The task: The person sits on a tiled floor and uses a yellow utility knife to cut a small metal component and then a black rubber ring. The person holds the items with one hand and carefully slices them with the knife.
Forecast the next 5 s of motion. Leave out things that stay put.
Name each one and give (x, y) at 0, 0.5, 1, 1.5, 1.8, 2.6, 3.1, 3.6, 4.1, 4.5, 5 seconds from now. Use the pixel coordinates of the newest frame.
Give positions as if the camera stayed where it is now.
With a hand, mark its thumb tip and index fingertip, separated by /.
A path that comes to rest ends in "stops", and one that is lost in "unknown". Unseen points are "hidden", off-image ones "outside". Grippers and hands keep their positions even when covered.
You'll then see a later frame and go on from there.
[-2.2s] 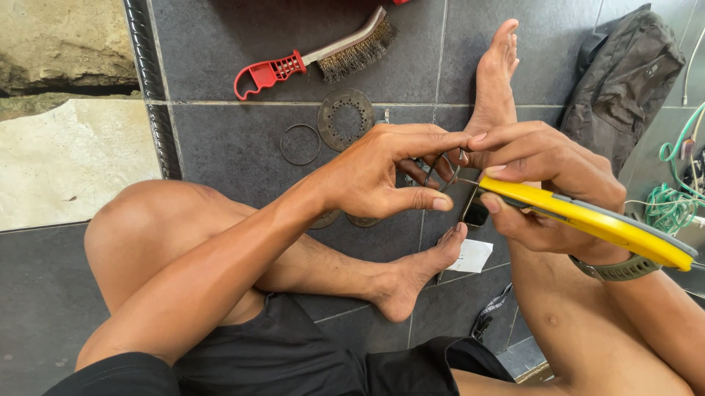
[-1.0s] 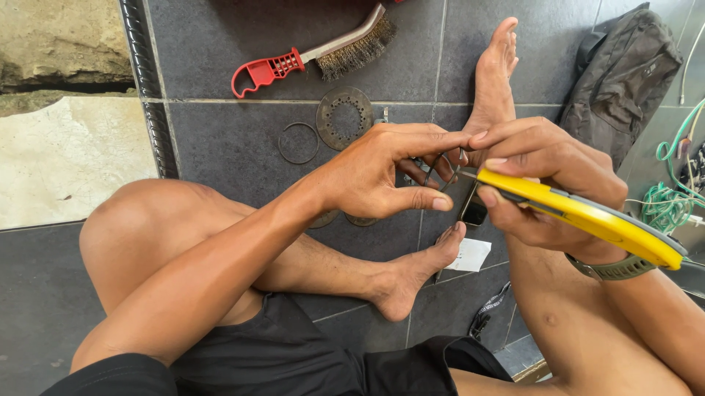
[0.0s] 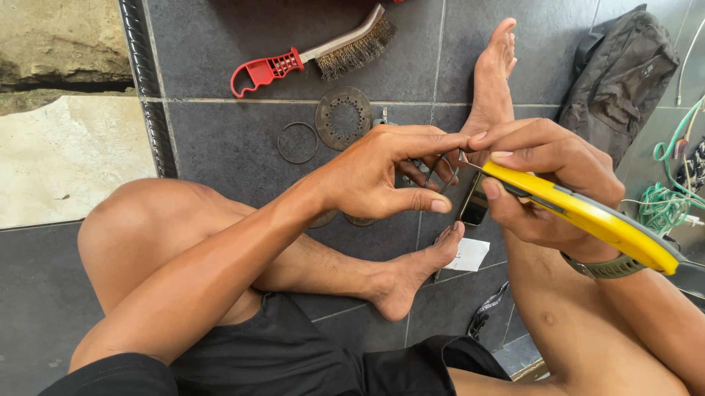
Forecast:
yellow utility knife: (577, 210) (581, 216) (577, 219) (575, 219) (569, 222) (564, 243) (569, 244) (555, 245) (557, 240) (558, 238) (550, 234)
right hand: (484, 176)/(500, 165) (484, 185)/(500, 170) (480, 188)/(493, 175) (481, 184)/(495, 173) (482, 182)/(499, 173) (475, 201)/(499, 197) (475, 205)/(492, 191) (470, 202)/(481, 192) (470, 205)/(482, 191) (472, 200)/(485, 186) (471, 194)/(481, 182)

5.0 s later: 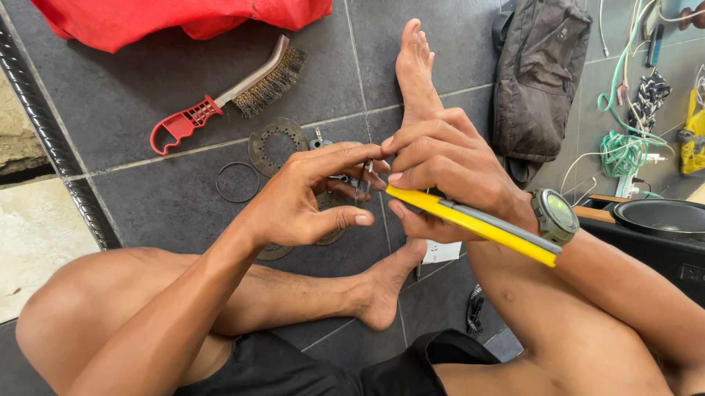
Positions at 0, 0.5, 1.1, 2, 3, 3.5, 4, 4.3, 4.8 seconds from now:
right hand: (392, 200)/(398, 187) (387, 216)/(393, 199) (385, 210)/(387, 196) (386, 208)/(390, 195) (383, 213)/(386, 194) (383, 214)/(385, 195) (385, 214)/(386, 192) (386, 210)/(378, 181) (384, 208)/(369, 166)

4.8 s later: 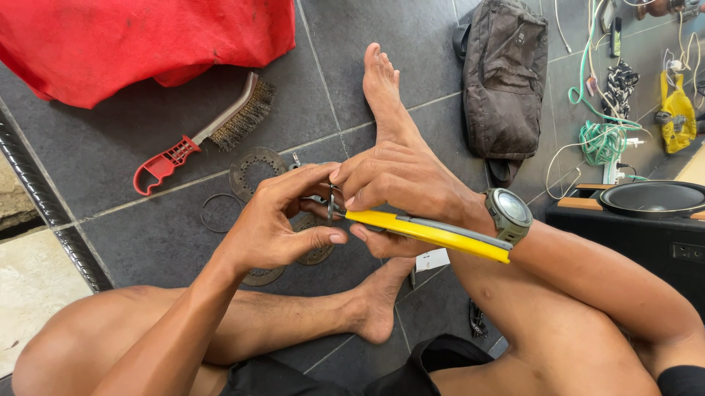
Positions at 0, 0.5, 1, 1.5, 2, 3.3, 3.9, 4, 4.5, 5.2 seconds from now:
yellow utility knife: (425, 232) (428, 231) (430, 235) (437, 225) (447, 219) hidden (621, 342) (604, 347) (562, 364) outside
thin dark split ring: (332, 205) (332, 204) (332, 193) (333, 196) (334, 196) (341, 203) (405, 322) (424, 351) (459, 343) outside
left hand: (343, 237)/(344, 168) (350, 240)/(347, 164) (352, 235)/(351, 167) (352, 240)/(353, 164) (356, 236)/(354, 160) (366, 243)/(365, 167) (428, 387)/(403, 252) outside/(420, 274) (472, 385)/(453, 298) outside
right hand: (350, 222)/(333, 185) (350, 219)/(326, 174) (359, 222)/(358, 201) (364, 217)/(363, 195) (372, 208)/(374, 186) unknown

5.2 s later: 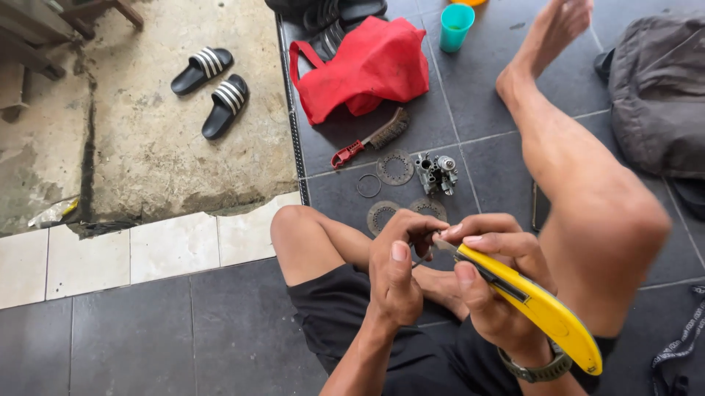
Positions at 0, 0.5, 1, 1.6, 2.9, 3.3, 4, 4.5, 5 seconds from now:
yellow utility knife: (529, 301) (532, 372) (563, 332) (500, 142) (436, 96) (437, 101) (442, 92) (435, 97) (434, 97)
thin dark split ring: (422, 253) (426, 321) (459, 294) (401, 123) (366, 100) (371, 102) (366, 112) (368, 117) (368, 120)
left hand: (398, 242)/(445, 228) (401, 320)/(439, 293) (437, 295)/(465, 266) (376, 106)/(417, 108) (340, 85)/(388, 91) (353, 86)/(389, 91) (342, 95)/(391, 105) (346, 100)/(386, 113) (346, 103)/(388, 115)
right hand: (464, 265)/(473, 249) (467, 337)/(476, 319) (499, 304)/(508, 286) (437, 121)/(444, 108) (397, 95)/(401, 83) (398, 99)/(402, 87) (405, 88)/(410, 79) (398, 97)/(401, 85) (396, 97)/(400, 86)

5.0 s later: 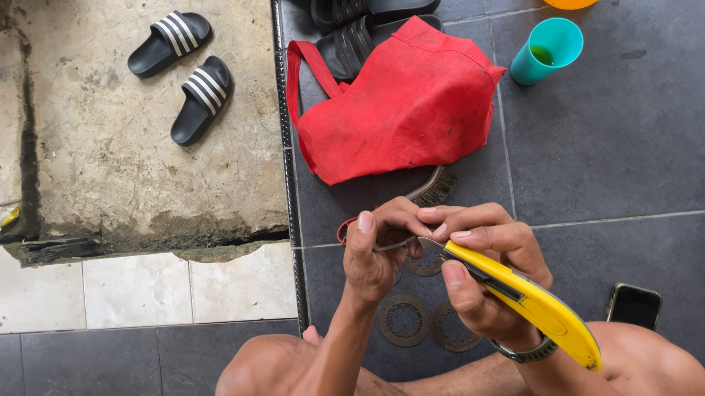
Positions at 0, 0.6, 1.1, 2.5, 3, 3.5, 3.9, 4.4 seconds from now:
yellow utility knife: (524, 296) (524, 304) (515, 313) (482, 325) (483, 323) (484, 324) (506, 319) (539, 319)
left hand: (365, 213)/(426, 236) (364, 238)/(426, 245) (379, 230)/(427, 250) (381, 234)/(424, 255) (383, 235)/(425, 255) (384, 235)/(425, 254) (365, 229)/(432, 245) (383, 261)/(443, 207)
right hand: (452, 259)/(462, 244) (452, 272)/(462, 250) (444, 282)/(456, 259) (424, 285)/(443, 269) (425, 285)/(442, 268) (428, 282)/(443, 270) (441, 283)/(457, 263) (487, 292)/(505, 261)

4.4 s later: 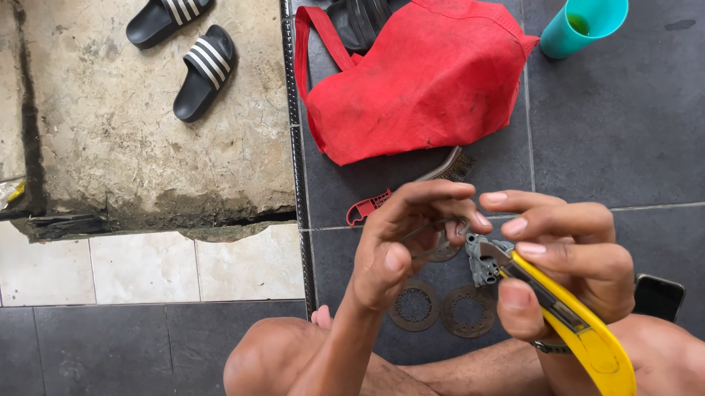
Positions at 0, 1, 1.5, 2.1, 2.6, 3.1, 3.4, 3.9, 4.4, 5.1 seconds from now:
yellow utility knife: (573, 320) (520, 311) (518, 322) (518, 322) (522, 320) (532, 308) (538, 307) (544, 306) (521, 306) (512, 321)
thin dark split ring: (427, 236) (427, 244) (438, 261) (446, 261) (444, 259) (461, 249) (460, 233) (457, 236) (443, 249) (436, 246)
left hand: (403, 253)/(467, 194) (379, 268)/(442, 203) (384, 291)/(432, 212) (392, 293)/(436, 216) (394, 289)/(433, 216) (430, 301)/(464, 193) (439, 288)/(453, 180) (424, 287)/(455, 190) (392, 283)/(455, 211) (390, 269)/(466, 220)
right hand: (514, 288)/(536, 255) (450, 273)/(474, 249) (440, 285)/(462, 261) (443, 283)/(461, 259) (446, 277)/(463, 256) (457, 274)/(472, 247) (471, 262)/(485, 242) (471, 265)/(492, 243) (448, 271)/(466, 244) (440, 267)/(456, 252)

